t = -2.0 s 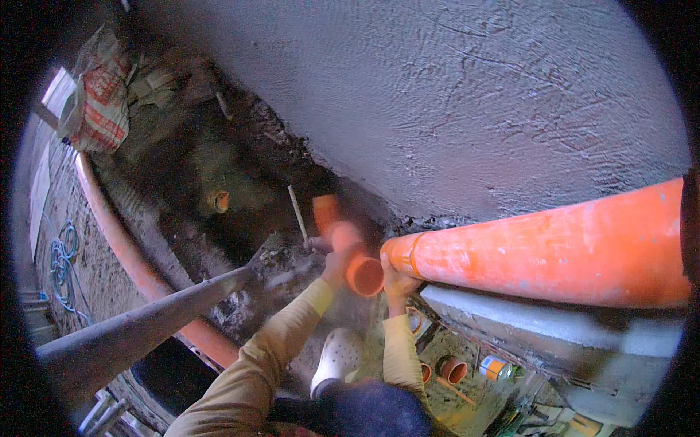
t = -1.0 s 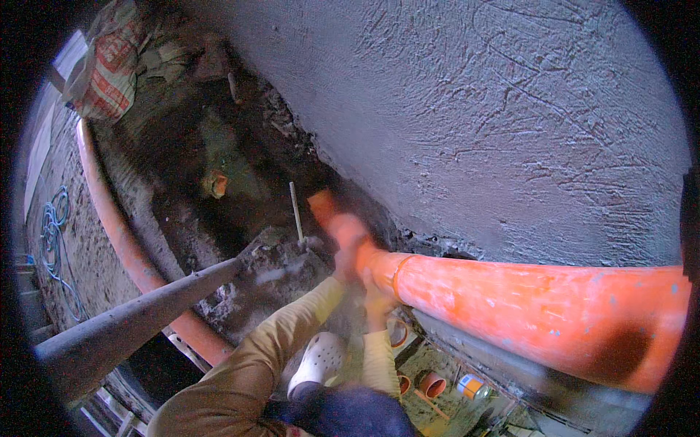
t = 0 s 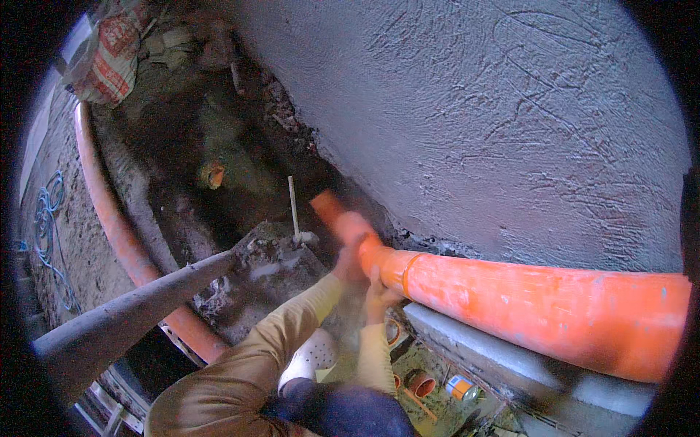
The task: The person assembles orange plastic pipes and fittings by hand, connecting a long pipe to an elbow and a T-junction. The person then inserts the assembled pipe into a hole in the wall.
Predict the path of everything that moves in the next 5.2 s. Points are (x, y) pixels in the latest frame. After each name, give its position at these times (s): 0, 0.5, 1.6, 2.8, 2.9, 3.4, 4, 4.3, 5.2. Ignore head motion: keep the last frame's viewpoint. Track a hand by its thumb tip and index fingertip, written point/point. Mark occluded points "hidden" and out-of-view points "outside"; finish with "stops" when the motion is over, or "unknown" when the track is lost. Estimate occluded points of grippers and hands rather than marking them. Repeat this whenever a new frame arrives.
orange elbow fitting assembly: (350, 227) (359, 228) (348, 228) (361, 237) (356, 232) (355, 236) (343, 237) (354, 238) (339, 241)
large orange pipe with coupling: (530, 308) (541, 296) (541, 302) (526, 318) (521, 313) (512, 322) (502, 311) (509, 326) (499, 316)
left hand: (360, 232)/(371, 243) (366, 230)/(371, 242) (367, 232)/(371, 239) (338, 231)/(332, 223) (310, 204)/(308, 194) (334, 203)/(327, 196) (316, 207)/(307, 205) (336, 213)/(330, 209) (317, 207)/(311, 205)
right hand: (373, 268)/(401, 261) (384, 255)/(413, 251) (357, 264)/(372, 259) (365, 272)/(387, 266) (362, 267)/(382, 261) (363, 271)/(382, 266) (358, 271)/(381, 266) (371, 278)/(390, 274) (358, 277)/(374, 273)

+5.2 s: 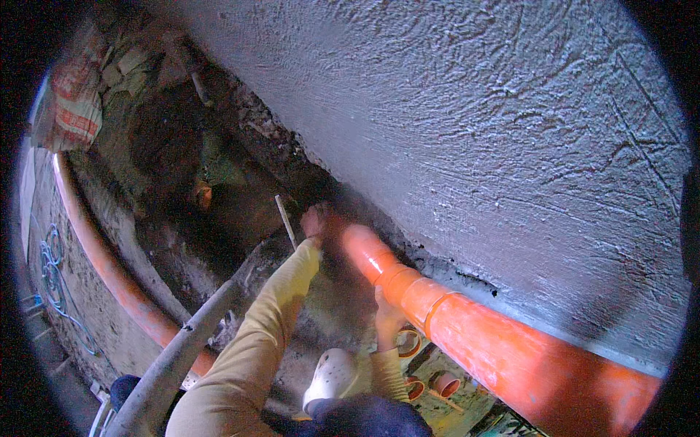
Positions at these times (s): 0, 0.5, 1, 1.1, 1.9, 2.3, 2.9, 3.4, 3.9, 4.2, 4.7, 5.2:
orange elbow fitting assembly: (357, 240) (357, 240) (373, 244) (361, 239) (375, 239) (377, 241) (356, 235) (367, 242) stops
large orange pipe with coupling: (525, 365) (528, 362) (531, 359) (529, 355) (548, 353) (545, 359) (549, 345) (584, 332) stops
long plain orange pipe: (108, 269) (108, 269) (108, 269) (108, 269) (108, 269) (108, 269) (108, 269) (108, 269) (108, 269) (108, 269) (117, 289) (119, 287)
left hand: (329, 207)/(323, 205) (332, 208)/(327, 210) (330, 207)/(328, 213) (327, 206)/(323, 210) (337, 206)/(325, 205) (341, 208)/(334, 213) (325, 204)/(317, 201) (343, 392)/(359, 382) (262, 395)/(276, 371) (243, 382)/(258, 364) (228, 384)/(233, 370) (240, 379)/(252, 371)
right hand: (377, 289)/(395, 282) (385, 281)/(406, 276) (389, 279)/(414, 275) (388, 276)/(414, 273) (390, 276)/(423, 270) (389, 294)/(405, 275) (386, 280)/(414, 267) (323, 341)/(334, 328) (312, 350)/(315, 338) (312, 352)/(314, 346) (318, 358)/(319, 353) (315, 359)/(316, 352)

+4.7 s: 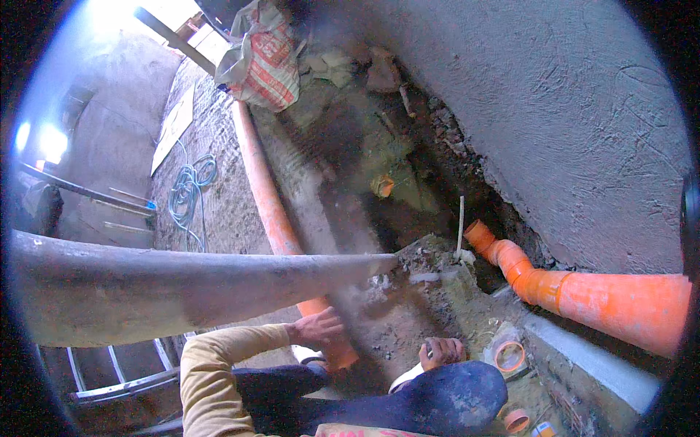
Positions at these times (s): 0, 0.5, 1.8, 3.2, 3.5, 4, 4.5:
orange elbow fitting assembly: (502, 253) (502, 253) (502, 253) (502, 253) (502, 253) (492, 256) (507, 276)
large orange pipe with coupling: (618, 304) (618, 304) (618, 304) (618, 304) (618, 304) (618, 304) (628, 371)
long plain orange pipe: (273, 219) (281, 217) (282, 222) (255, 189) stops
left hand: (324, 344)/(339, 333) (336, 345)/(354, 340) (313, 329)/(332, 313) (368, 394)/(390, 383) (454, 331)/(464, 320) (473, 222)/(465, 224) (484, 234)/(470, 227)
right hand: (424, 346)/(428, 341) (421, 346)/(425, 340) (421, 343)/(424, 341) (422, 345)/(429, 336) (492, 331)/(514, 320) (537, 321)/(554, 321) (503, 306)/(519, 296)

